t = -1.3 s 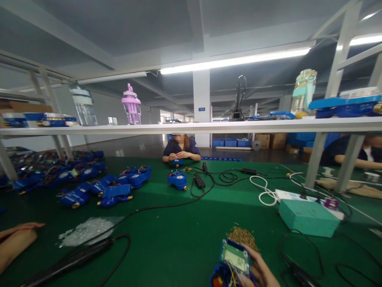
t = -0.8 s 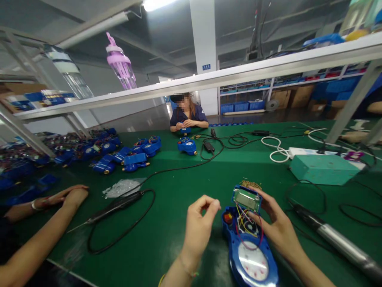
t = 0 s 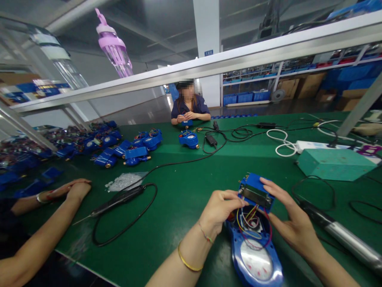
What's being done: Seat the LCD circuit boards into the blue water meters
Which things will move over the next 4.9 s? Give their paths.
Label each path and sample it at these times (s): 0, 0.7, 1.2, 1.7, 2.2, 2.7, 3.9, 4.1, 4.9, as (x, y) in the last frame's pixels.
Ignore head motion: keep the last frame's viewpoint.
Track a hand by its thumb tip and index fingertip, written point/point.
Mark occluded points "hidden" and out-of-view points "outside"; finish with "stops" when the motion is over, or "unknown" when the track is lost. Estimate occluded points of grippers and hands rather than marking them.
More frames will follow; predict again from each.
LCD circuit board in blue holder: (256, 194) (258, 195) (255, 196) (253, 195) (255, 196) (256, 197) (255, 200) (248, 196) (241, 193)
left hand: (252, 204)/(247, 207) (250, 204)/(247, 210) (246, 206)/(244, 211) (248, 207)/(242, 181) (250, 208)/(248, 179) (247, 210)/(250, 180) (255, 218)/(249, 187) (250, 214)/(242, 183) (243, 209)/(236, 184)
right hand: (264, 207)/(264, 189) (264, 209)/(267, 187) (258, 209)/(261, 185) (258, 208)/(257, 186) (259, 208)/(260, 186) (261, 210)/(260, 188) (279, 212)/(275, 181) unknown

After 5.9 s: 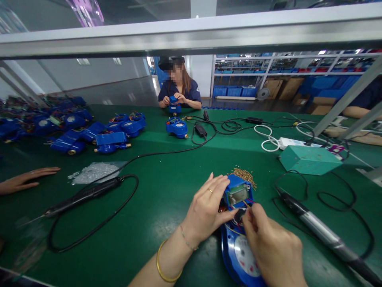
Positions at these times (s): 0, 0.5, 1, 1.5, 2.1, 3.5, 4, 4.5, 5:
right hand: (249, 213)/(249, 220) (245, 206)/(247, 211) (244, 201)/(245, 206) (244, 199)/(246, 208) (244, 202)/(243, 211) (243, 206)/(247, 206) (244, 204)/(243, 207) (245, 201)/(243, 207) (245, 198)/(241, 210)

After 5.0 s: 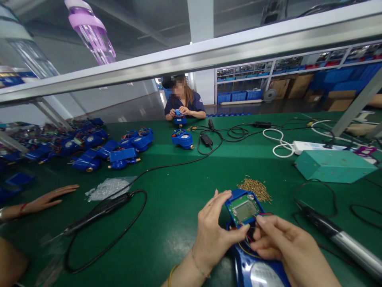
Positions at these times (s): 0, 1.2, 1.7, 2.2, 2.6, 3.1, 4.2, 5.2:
left hand: (245, 227)/(233, 195) (238, 226)/(232, 194) (235, 222)/(232, 195) (248, 227)/(238, 196) (248, 228)/(237, 197) (249, 228)/(235, 197) (248, 229)/(235, 201) (267, 231)/(248, 204)

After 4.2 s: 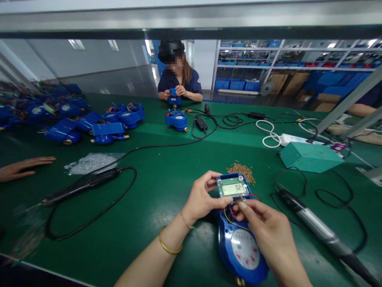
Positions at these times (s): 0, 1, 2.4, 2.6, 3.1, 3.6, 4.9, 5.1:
left hand: (235, 203)/(225, 181) (251, 206)/(237, 184) (249, 207)/(241, 179) (249, 207)/(239, 179) (246, 206)/(236, 180) (247, 208)/(238, 181) (246, 201)/(236, 183) (247, 199)/(235, 184)
right hand: (238, 202)/(236, 210) (240, 203)/(239, 212) (260, 195)/(261, 205) (260, 194)/(259, 203) (255, 194)/(253, 199) (254, 198)/(246, 200) (245, 220)/(245, 198) (230, 221)/(238, 205)

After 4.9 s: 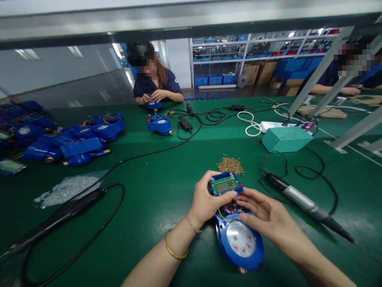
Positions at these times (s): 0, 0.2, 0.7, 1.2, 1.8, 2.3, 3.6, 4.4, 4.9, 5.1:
LCD circuit board in blue holder: (226, 186) (225, 185) (227, 194) (227, 198) (233, 202) (232, 201) (236, 204) (233, 199) stops
left hand: (236, 194)/(225, 179) (236, 193)/(225, 180) (238, 202)/(226, 184) (244, 221)/(229, 187) (250, 220)/(231, 190) (247, 215)/(229, 190) (248, 218)/(235, 192) (245, 210)/(230, 187) stops
right hand: (237, 214)/(235, 192) (224, 218)/(230, 200) (231, 203)/(231, 210) (230, 206)/(229, 211) (233, 209)/(229, 210) (236, 214)/(225, 207) (256, 225)/(249, 217) (249, 215)/(255, 217) (250, 207)/(254, 211) (248, 199)/(246, 205)

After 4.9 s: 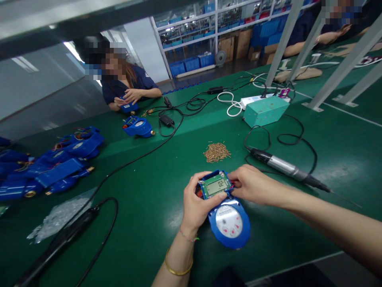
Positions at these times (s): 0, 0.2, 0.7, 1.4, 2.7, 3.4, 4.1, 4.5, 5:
LCD circuit board in blue holder: (215, 186) (214, 186) (214, 186) (213, 185) (227, 200) (223, 200) (216, 195) stops
blue water meter with white dial: (227, 218) (227, 218) (227, 218) (227, 218) (233, 231) (232, 229) (229, 223) stops
left hand: (226, 193)/(213, 175) (225, 193)/(211, 175) (224, 192)/(211, 175) (223, 191)/(210, 174) (239, 214)/(224, 184) (235, 212)/(220, 186) (227, 203)/(211, 182) stops
right hand: (235, 189)/(237, 192) (233, 182)/(231, 189) (231, 183)/(224, 171) (229, 194)/(228, 177) (228, 199)/(229, 188) (227, 196)/(224, 188) (243, 189)/(236, 174) (237, 186)/(229, 186) (227, 198)/(230, 203)

